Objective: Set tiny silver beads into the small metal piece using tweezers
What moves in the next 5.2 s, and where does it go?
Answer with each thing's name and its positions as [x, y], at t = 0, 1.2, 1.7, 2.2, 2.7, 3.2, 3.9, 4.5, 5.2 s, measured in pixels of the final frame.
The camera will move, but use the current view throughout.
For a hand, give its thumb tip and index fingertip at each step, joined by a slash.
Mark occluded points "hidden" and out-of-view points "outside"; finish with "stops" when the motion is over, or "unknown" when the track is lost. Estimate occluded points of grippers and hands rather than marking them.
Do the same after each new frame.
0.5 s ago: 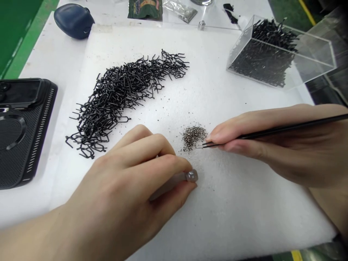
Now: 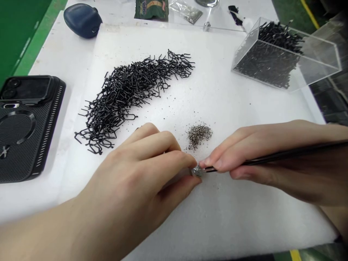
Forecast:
black tweezers: [276, 156] [274, 155] [277, 151] [288, 124] [288, 127] [284, 123] [283, 122] [283, 123] [283, 126]
left hand: [196, 168]/[193, 177] [194, 164]/[192, 172] [197, 167]/[194, 170] [193, 172]/[202, 164] [189, 165]/[196, 173] [189, 168]/[195, 168] [188, 167]/[193, 172] stops
right hand: [223, 176]/[215, 178] [230, 176]/[220, 178] [223, 169]/[221, 170] [217, 142]/[219, 144] [219, 144]/[219, 146] [216, 142]/[220, 144] [215, 140]/[216, 144] stops

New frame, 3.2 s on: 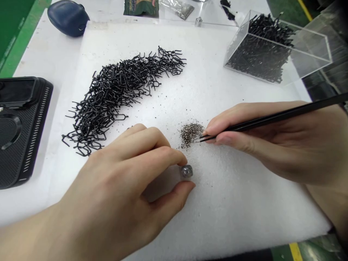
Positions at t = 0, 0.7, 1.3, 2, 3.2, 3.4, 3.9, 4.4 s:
black tweezers: [272, 118] [271, 117] [271, 118] [272, 121] [271, 120] [270, 119] [268, 143] [266, 151]
left hand: [181, 168]/[187, 168] [180, 167]/[186, 171] [180, 165]/[187, 170] [182, 167]/[186, 171] [181, 167]/[185, 173] [180, 166]/[185, 172] [183, 166]/[184, 173] [184, 164]/[177, 179]
right hand: [208, 140]/[211, 142] [207, 138]/[208, 142] [208, 140]/[208, 140] [208, 139]/[208, 141] [208, 140]/[207, 143] [208, 138]/[208, 140] [219, 169]/[212, 170] [215, 174]/[208, 176]

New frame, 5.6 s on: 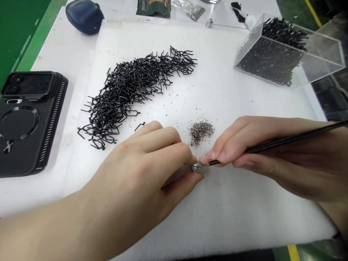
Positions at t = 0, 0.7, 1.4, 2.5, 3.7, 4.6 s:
black tweezers: [276, 143] [276, 143] [276, 144] [276, 146] [241, 144] [241, 144]
left hand: [196, 160]/[187, 172] [197, 162]/[187, 173] [195, 164]/[187, 171] [196, 161]/[189, 172] [189, 162]/[192, 165] [190, 168]/[197, 169]
right hand: [226, 164]/[221, 167] [220, 168]/[222, 170] [228, 166]/[220, 168] [228, 166]/[220, 168] [251, 116]/[243, 117] [175, 82]/[156, 84]

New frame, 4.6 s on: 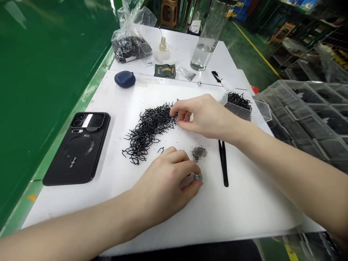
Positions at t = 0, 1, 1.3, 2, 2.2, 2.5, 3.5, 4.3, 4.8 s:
small silver metal piece: [198, 177] [197, 153] [197, 152] [201, 152] [201, 151] [201, 151] [203, 158] [203, 156] [198, 152]
small black forked wire piece: hidden [209, 150] [209, 152] [212, 151] [212, 152] [213, 151] [213, 160] [213, 157] [225, 139]
left hand: [195, 178]/[200, 177] [200, 165]/[210, 147] [201, 167]/[202, 148] [206, 160]/[202, 147] [209, 158]/[203, 145] [212, 159]/[202, 147] [218, 171]/[204, 154] [218, 167]/[204, 154] [209, 162]/[212, 149]
right hand: [182, 120]/[171, 121] [215, 154]/[213, 160] [213, 156]/[215, 162] [210, 154]/[226, 147] [211, 155]/[228, 148] [187, 164]/[195, 135] [209, 163]/[223, 162] [207, 161]/[223, 158] [215, 147]/[240, 136]

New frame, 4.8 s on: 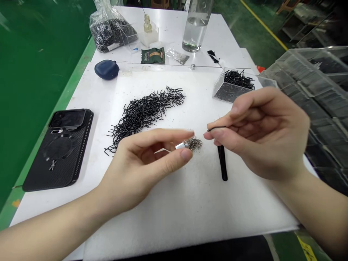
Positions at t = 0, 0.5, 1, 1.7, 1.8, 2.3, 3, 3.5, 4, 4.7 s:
small silver metal piece: [181, 146] [185, 160] [189, 172] stops
small black forked wire piece: [216, 128] [213, 131] [212, 132] [215, 131] [217, 131] [219, 127] [220, 129] [220, 129] [198, 147] [197, 147]
left hand: [197, 157]/[198, 141] [192, 176]/[197, 180] [191, 179]/[217, 136] [175, 161]/[224, 135] [174, 162]/[226, 136] [179, 162]/[218, 134] [180, 174]/[219, 134] [176, 168]/[211, 137] [190, 157]/[211, 150] [198, 154]/[206, 148]
right hand: [206, 138]/[232, 121] [203, 140]/[227, 120] [203, 141]/[231, 117] [205, 139]/[235, 126] [205, 140]/[235, 126] [207, 135]/[240, 122] [210, 135]/[239, 126] [210, 138]/[239, 124] [194, 157]/[204, 127] [192, 168]/[212, 127]

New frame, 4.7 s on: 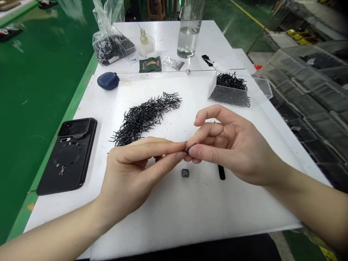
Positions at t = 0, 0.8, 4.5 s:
black tweezers: [220, 162] [220, 162] [241, 121]
left hand: [191, 154]/[196, 148] [185, 157]/[190, 151] [186, 177]/[190, 166]
right hand: [187, 167]/[202, 129] [187, 162]/[204, 137] [205, 144]/[205, 145]

